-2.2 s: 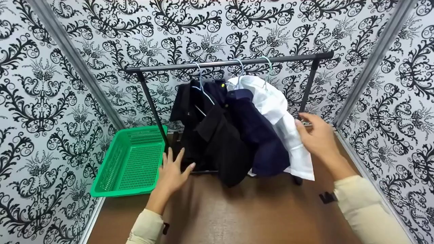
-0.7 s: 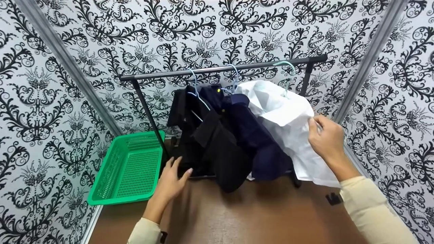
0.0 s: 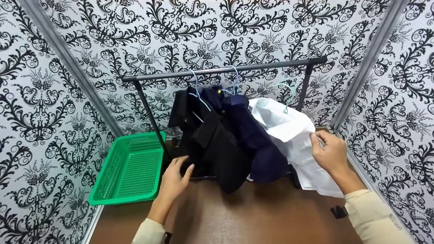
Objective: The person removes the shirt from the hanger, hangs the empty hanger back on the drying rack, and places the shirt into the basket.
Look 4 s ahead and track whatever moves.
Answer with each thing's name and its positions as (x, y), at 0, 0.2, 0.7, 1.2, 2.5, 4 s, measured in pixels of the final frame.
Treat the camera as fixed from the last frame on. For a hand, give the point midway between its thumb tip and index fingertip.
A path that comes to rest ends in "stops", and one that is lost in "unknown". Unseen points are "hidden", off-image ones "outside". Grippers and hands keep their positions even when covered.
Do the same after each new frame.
white shirt: (295, 139) (294, 140) (291, 143) (292, 143) (288, 150) (274, 151)
mint green wire hanger: (285, 116) (284, 119) (279, 123) (277, 122) (271, 134) (253, 135)
left hand: (192, 162) (196, 161) (245, 149) (281, 125) (273, 133) (253, 136)
right hand: (314, 139) (312, 141) (308, 144) (305, 143) (304, 146) (285, 137)

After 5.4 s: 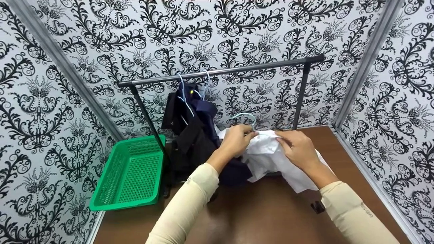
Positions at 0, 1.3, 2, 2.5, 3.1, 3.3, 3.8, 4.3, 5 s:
mint green wire hanger: (255, 136) (253, 135) (245, 134) (241, 133) (236, 132) stops
left hand: (258, 137) (257, 135) (249, 131) (246, 129) (239, 128) stops
right hand: (277, 138) (292, 143) (298, 146) (300, 148) (301, 146) (300, 146) (300, 143) (301, 138) (299, 139)

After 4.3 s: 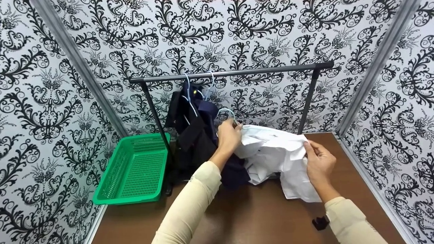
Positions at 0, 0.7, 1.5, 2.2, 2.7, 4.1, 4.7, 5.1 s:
mint green wire hanger: (239, 133) (239, 133) (240, 133) (240, 133) (240, 133) (243, 134) (255, 136) (261, 136)
left hand: (241, 128) (242, 129) (242, 130) (244, 129) (244, 130) (248, 130) (260, 132) (264, 131)
right hand: (307, 143) (304, 144) (304, 146) (299, 144) (301, 144) (290, 141) (275, 139) (278, 138)

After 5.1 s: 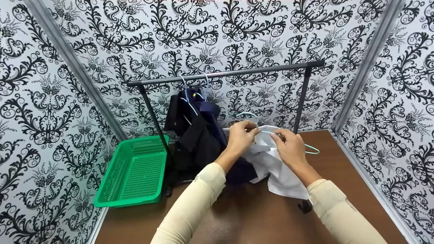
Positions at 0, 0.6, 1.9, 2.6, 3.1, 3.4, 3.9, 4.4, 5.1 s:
mint green wire hanger: (258, 134) (262, 135) (267, 136) (279, 137) (286, 137) (290, 137) (298, 134) (303, 133) (310, 122)
left hand: (260, 130) (263, 133) (260, 133) (256, 132) (254, 132) (254, 132) (254, 132) (251, 134) (248, 136)
right hand: (273, 136) (277, 135) (283, 137) (294, 135) (301, 134) (305, 134) (314, 132) (318, 131) (330, 125)

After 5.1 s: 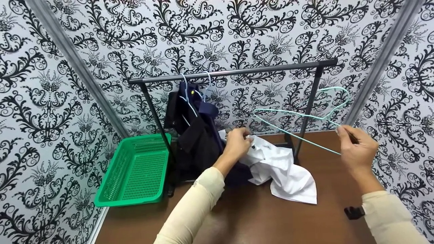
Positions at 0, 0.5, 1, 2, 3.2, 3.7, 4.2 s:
mint green wire hanger: (320, 125) (309, 119) (297, 102) (278, 102) stops
left hand: (253, 138) (254, 142) (257, 150) (255, 162) (270, 165) unknown
right hand: (341, 129) (330, 124) (315, 108) (294, 107) (317, 111) (318, 111) (319, 115)

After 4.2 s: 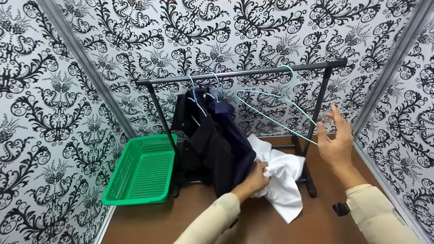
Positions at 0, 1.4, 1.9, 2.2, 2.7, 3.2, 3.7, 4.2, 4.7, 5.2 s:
white shirt: (279, 176) (211, 196) (174, 172) (143, 149) (142, 162) (148, 168) stops
left hand: (270, 177) (194, 183) (155, 167) (129, 162) (142, 168) (148, 176) (155, 183) (155, 181) (160, 182) (160, 184)
right hand: (327, 117) (335, 139) (332, 145) (332, 153) (327, 156) (325, 156) (317, 157) (309, 165) (314, 166) (307, 170)

